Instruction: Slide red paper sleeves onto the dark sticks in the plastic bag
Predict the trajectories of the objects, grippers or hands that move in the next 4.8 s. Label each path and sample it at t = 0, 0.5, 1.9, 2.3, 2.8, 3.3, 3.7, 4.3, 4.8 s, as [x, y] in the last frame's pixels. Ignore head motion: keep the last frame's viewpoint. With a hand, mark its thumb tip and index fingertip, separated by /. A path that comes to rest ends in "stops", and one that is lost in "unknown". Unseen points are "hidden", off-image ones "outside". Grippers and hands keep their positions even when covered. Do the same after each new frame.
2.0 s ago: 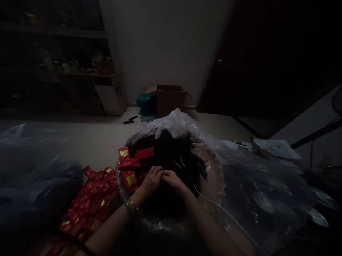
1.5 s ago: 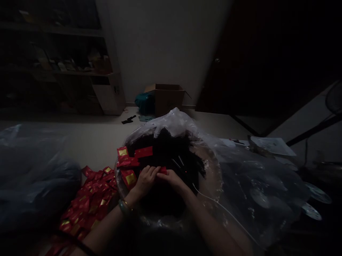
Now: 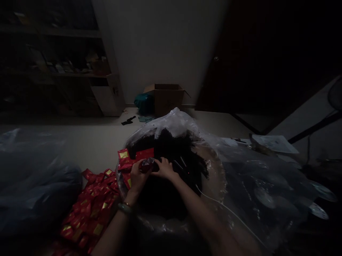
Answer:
red foil pouch with gold label: [147, 166] [150, 164] [157, 162] [155, 162] [153, 163] [153, 163] [154, 162] [153, 161] [157, 162]
bunch of dark sticks: hidden [159, 172] [161, 155] [157, 154] hidden hidden hidden hidden hidden
left hand: [151, 166]/[144, 160] [154, 165]/[148, 158] [162, 163]/[156, 156] [161, 164]/[154, 156] [159, 163]/[152, 156] [159, 163]/[152, 156] [160, 164]/[153, 156] [160, 163]/[152, 156] [163, 166]/[159, 155]
right hand: [150, 174]/[154, 161] [157, 178]/[156, 167] [163, 159]/[160, 155] [161, 156]/[158, 150] [161, 175]/[157, 170] [162, 169]/[159, 160] [165, 161]/[163, 159] [164, 151]/[161, 147] [160, 160]/[160, 159]

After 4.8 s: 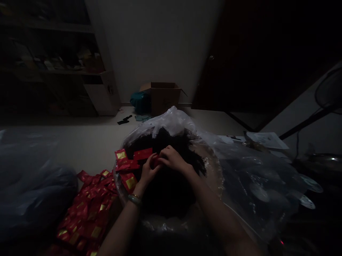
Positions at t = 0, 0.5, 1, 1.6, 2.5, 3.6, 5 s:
red foil pouch with gold label: [156, 161] [160, 162] [161, 165] [162, 164] [156, 165] [161, 164] [165, 168]
left hand: [161, 165]/[157, 154] [164, 167]/[163, 162] [166, 174]/[164, 164] [164, 170]/[161, 156] [161, 166]/[153, 156] [159, 157]/[158, 156] [165, 164]/[166, 165]
right hand: [159, 159]/[159, 159] [162, 153]/[163, 153] [164, 170]/[163, 169] [164, 169]/[163, 169] [165, 148]/[164, 148] [164, 157]/[163, 157] [166, 164]/[167, 163]

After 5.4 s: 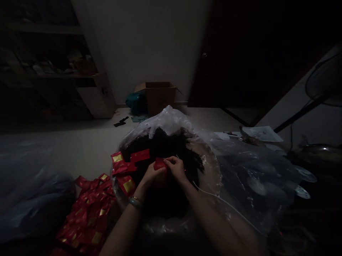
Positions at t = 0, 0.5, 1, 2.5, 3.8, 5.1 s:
corded handheld heat sealer: [185, 171] [180, 166] [178, 159] [167, 164] [170, 159] hidden
left hand: [166, 166]/[165, 161] [167, 166]/[165, 164] [168, 169]/[166, 166] [169, 171]/[167, 169] [163, 164]/[162, 162] [150, 159]/[148, 153]
right hand: [163, 159]/[164, 161] [182, 173]/[183, 166] [176, 160]/[174, 157] [168, 166]/[169, 166] [169, 161]/[168, 160] [162, 143]/[159, 144]

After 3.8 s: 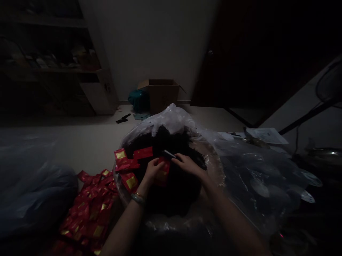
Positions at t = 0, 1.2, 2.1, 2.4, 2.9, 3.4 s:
red foil pouch with gold label: [143, 153] [147, 152] [159, 156] [160, 160] [162, 163] [166, 165]
corded handheld heat sealer: [174, 157] hidden [187, 164] stops
left hand: [166, 162]/[165, 160] [153, 157]/[151, 150] [156, 154]/[158, 151] [157, 165]/[158, 157] [159, 162]/[161, 156] [162, 171]/[165, 160]
right hand: [172, 160]/[171, 159] [167, 141]/[163, 142] [164, 158]/[160, 148] [164, 162]/[160, 153] [164, 160]/[164, 165] [166, 169]/[163, 168]

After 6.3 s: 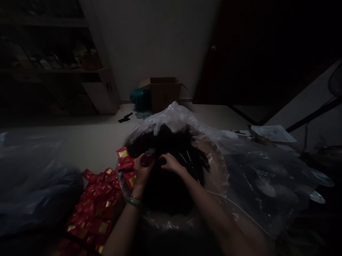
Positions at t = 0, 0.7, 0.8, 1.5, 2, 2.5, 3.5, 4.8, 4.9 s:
red foil pouch with gold label: [148, 158] [150, 159] [151, 159] [157, 156] [157, 156] [153, 157] [154, 157] [159, 158] [159, 157]
bunch of dark sticks: [161, 161] [161, 161] [163, 156] [161, 145] [159, 149] hidden hidden hidden hidden
left hand: [153, 159]/[144, 154] [155, 160]/[146, 154] [155, 161]/[147, 154] [162, 159]/[155, 150] [162, 159]/[155, 151] [159, 158]/[151, 151] [160, 159]/[152, 151] [159, 156]/[157, 155] [159, 157]/[157, 154]
right hand: [163, 167]/[160, 159] [166, 166]/[162, 161] [167, 161]/[164, 157] [163, 150]/[158, 141] [162, 154]/[160, 150] [165, 145]/[162, 140] [163, 149]/[157, 141] [167, 153]/[163, 149] [163, 158]/[159, 153]

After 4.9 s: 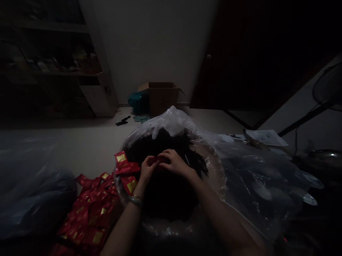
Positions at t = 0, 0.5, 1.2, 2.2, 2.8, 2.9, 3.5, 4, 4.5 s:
red foil pouch with gold label: [158, 161] [162, 165] [165, 165] [161, 164] [155, 163] [155, 162] [162, 165] [159, 163] [161, 169]
left hand: [158, 161]/[156, 158] [168, 173]/[165, 161] [169, 178]/[167, 162] [164, 170]/[159, 157] [163, 166]/[153, 156] [164, 166]/[155, 157] [167, 169]/[165, 163] [167, 169]/[163, 161] [159, 160]/[162, 165]
right hand: [163, 162]/[159, 157] [166, 164]/[167, 167] [165, 157]/[165, 163] [171, 156]/[168, 158] [159, 162]/[157, 158] [161, 162]/[157, 157] [162, 159]/[162, 160] [161, 160]/[160, 155] [164, 163]/[165, 163]

